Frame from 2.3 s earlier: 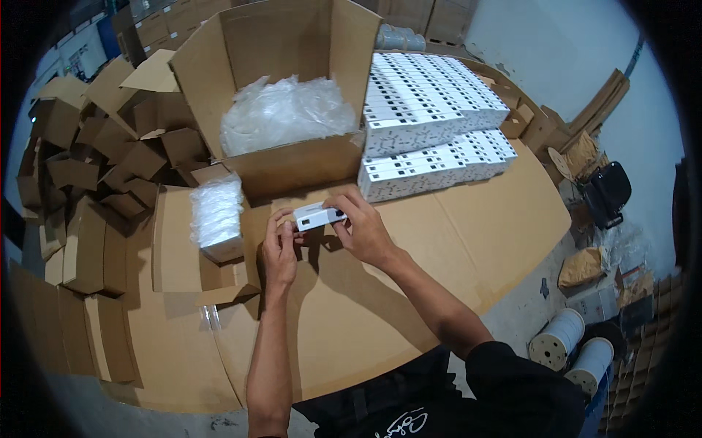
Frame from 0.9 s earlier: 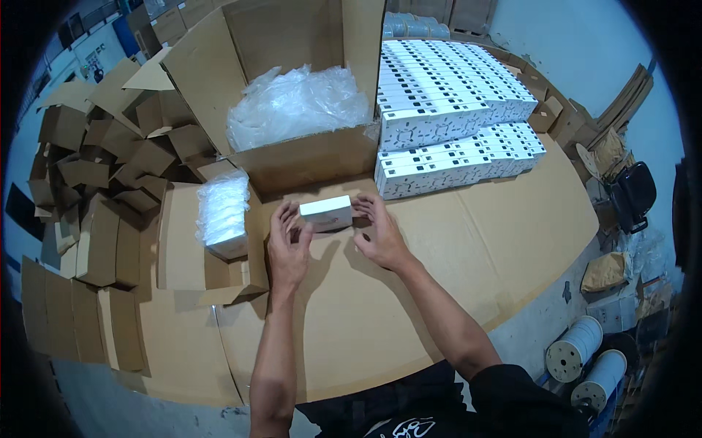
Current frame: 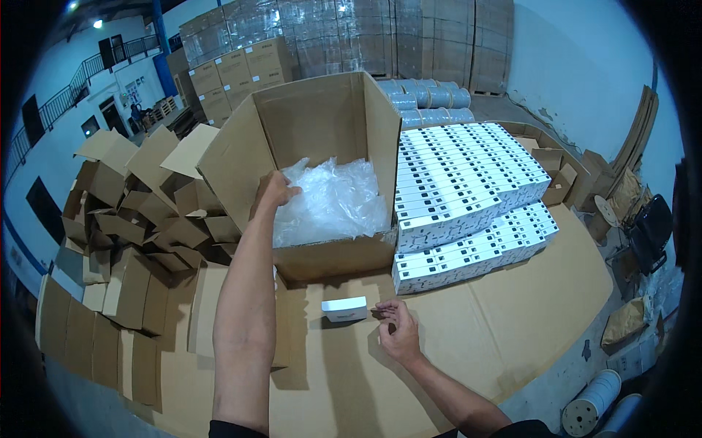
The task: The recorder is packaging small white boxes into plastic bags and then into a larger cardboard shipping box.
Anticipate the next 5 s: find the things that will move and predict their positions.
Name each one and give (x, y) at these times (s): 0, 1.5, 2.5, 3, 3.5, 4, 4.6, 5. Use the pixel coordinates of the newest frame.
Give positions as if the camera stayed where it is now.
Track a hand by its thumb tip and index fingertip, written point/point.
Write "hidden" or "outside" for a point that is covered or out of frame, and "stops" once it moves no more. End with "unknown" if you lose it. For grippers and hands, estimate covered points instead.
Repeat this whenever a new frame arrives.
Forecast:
clear plastic bag: hidden (355, 356) (350, 342) (365, 332) (374, 328) (364, 338) (346, 345) (341, 354)
left hand: (299, 191)/(287, 182) (341, 342)/(336, 326) (320, 335)/(319, 332) (338, 348)/(335, 339) (343, 351)/(339, 344) (325, 340)/(327, 339) (322, 338)/(321, 340) (356, 352)/(321, 335)
right hand: (385, 322)/(384, 305) (367, 353)/(366, 345) (361, 340)/(362, 338) (388, 320)/(383, 322) (397, 316)/(390, 320) (387, 324)/(384, 326) (372, 331)/(374, 315) (348, 346)/(345, 335)

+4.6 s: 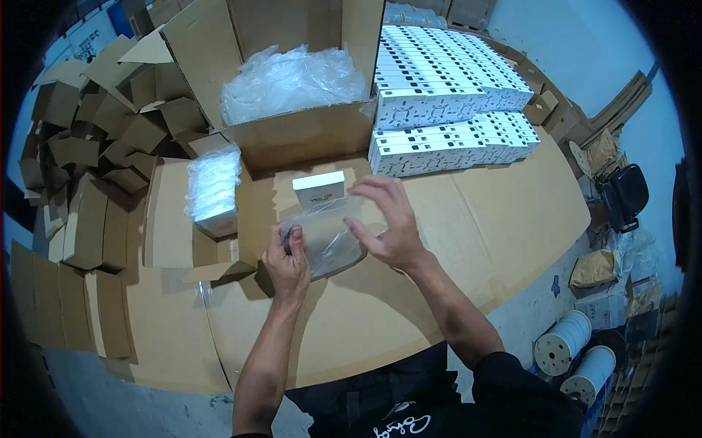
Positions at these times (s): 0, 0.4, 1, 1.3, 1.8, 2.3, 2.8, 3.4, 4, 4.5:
small white box with red logo: (319, 188) (319, 188) (319, 188) (319, 188) (319, 186) (331, 152) (323, 171) (321, 209) (318, 213) (319, 219)
clear plastic bag: (324, 237) (319, 245) (320, 241) (326, 230) (323, 231) (320, 227) (319, 230) (323, 237) (320, 219) (320, 221)
left hand: (296, 228)/(294, 233) (335, 244)/(294, 226) (344, 262)/(317, 220) (339, 258)/(309, 215) (336, 255)/(306, 212) (332, 250)/(306, 213) (331, 248)/(305, 216) (324, 234)/(310, 216) (314, 213)/(306, 205) (282, 204)/(298, 193)
right hand: (355, 212)/(357, 190) (327, 233)/(323, 219) (332, 230)/(315, 220) (359, 173)/(349, 156) (338, 193)/(334, 173) (352, 166)/(363, 152) (352, 173)/(360, 164) (339, 191)/(343, 181) (335, 193)/(327, 186) (342, 185)/(323, 185)

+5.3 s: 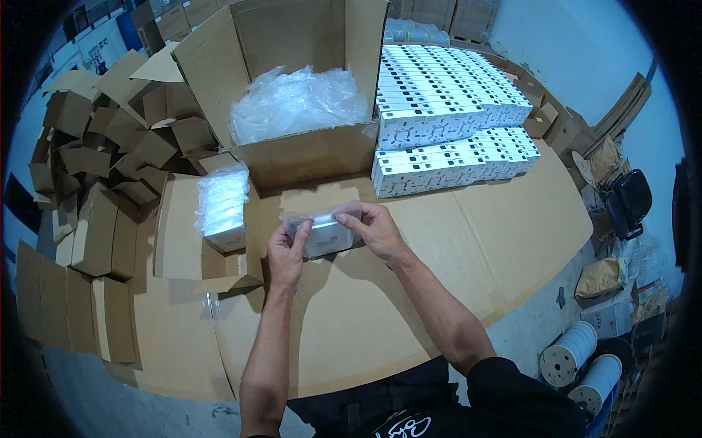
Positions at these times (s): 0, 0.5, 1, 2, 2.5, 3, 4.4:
small white box with red logo: (327, 235) (326, 236) (329, 236) (323, 241) (238, 204) (219, 232) (227, 244)
clear plastic bag: (325, 231) (324, 230) (326, 232) (320, 240) (235, 201) (216, 231) (225, 241)
left hand: (308, 224)/(309, 218) (301, 223)/(287, 216) (302, 228)/(290, 210) (324, 247)/(315, 230) (325, 315)/(302, 285) (325, 333)/(301, 305) (316, 235)/(312, 213)
right hand: (337, 221)/(332, 213) (345, 213)/(348, 185) (348, 229)/(332, 218) (343, 236)/(332, 223) (270, 207)/(268, 187) (240, 225)/(227, 211) (446, 139)/(444, 125)

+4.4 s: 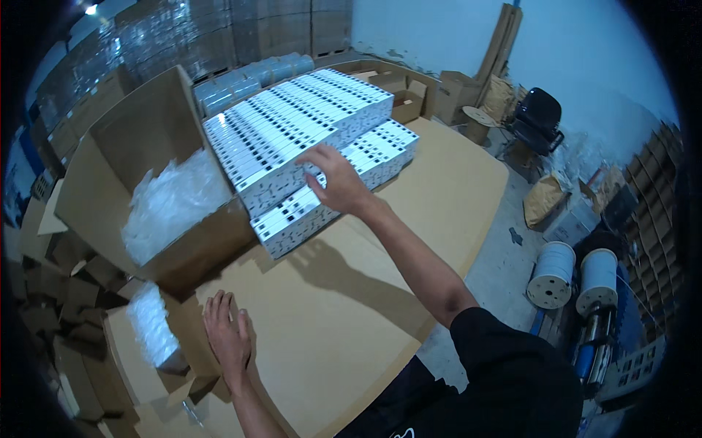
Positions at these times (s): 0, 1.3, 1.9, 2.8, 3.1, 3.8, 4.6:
small white box with red logo: hidden (303, 190) (206, 300) (223, 294) (220, 294) stops
left hand: (241, 316)/(228, 297) (231, 304)/(224, 293) (208, 299)/(224, 296) (234, 305)/(220, 292) (230, 304)/(209, 292) (166, 205)/(153, 195) (102, 198)/(103, 196)
right hand: (307, 178)/(299, 167) (328, 189)/(320, 173) (252, 297)/(234, 285) (260, 290)/(257, 272) (265, 294)/(251, 268) (278, 286)/(258, 268) (284, 281)/(267, 266)

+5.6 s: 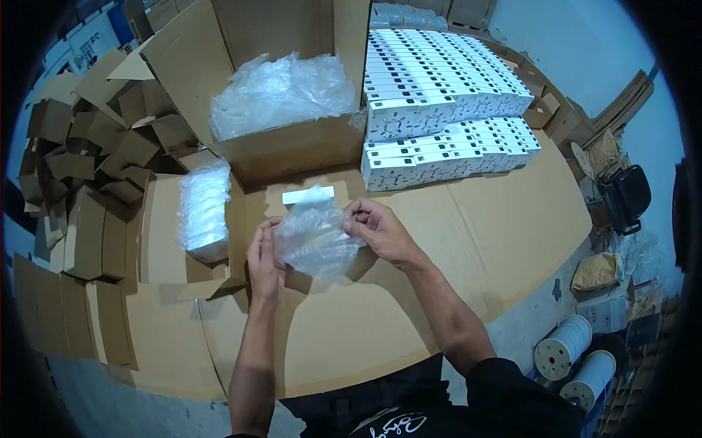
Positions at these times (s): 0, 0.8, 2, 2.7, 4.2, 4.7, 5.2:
clear plastic bag: (316, 235) (292, 209) (280, 226) (286, 225) (315, 249) (318, 245) (309, 249)
left hand: (274, 230)/(278, 218) (278, 231)/(287, 236) (309, 245)/(292, 220) (308, 246)/(293, 223) (292, 239)/(299, 242) (328, 253)/(310, 238) (329, 251)/(310, 238)
right hand: (342, 224)/(344, 222) (344, 218)/(350, 214) (321, 242)/(322, 235) (338, 222)/(339, 220) (332, 227)/(335, 234) (350, 219)/(353, 199) (329, 238)/(329, 227)

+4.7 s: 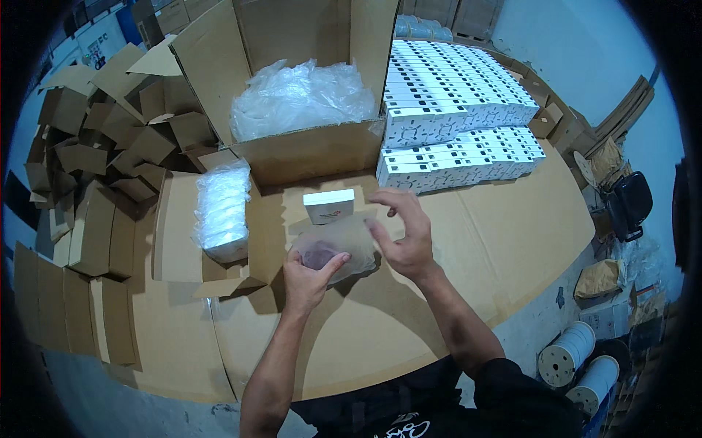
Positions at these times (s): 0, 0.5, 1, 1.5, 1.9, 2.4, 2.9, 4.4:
small white box with red logo: (329, 206) (329, 206) (329, 206) (329, 206) (329, 206) (330, 200) (337, 167) (316, 215)
clear plastic bag: (335, 247) (328, 250) (328, 259) (329, 250) (331, 242) (328, 245) (329, 247) (318, 239)
left hand: (345, 255)/(327, 241) (346, 253)/(327, 241) (341, 255)/(324, 242) (357, 274)/(333, 234) (348, 271)/(330, 246) (342, 273)/(323, 243) (342, 275)/(325, 242) (313, 232)/(311, 226)
right hand: (369, 221)/(373, 201) (349, 239)/(351, 228) (341, 255)/(338, 239) (339, 248)/(323, 238) (371, 190)/(357, 169) (351, 206)/(345, 189) (366, 182)/(373, 175) (343, 206)/(345, 195)

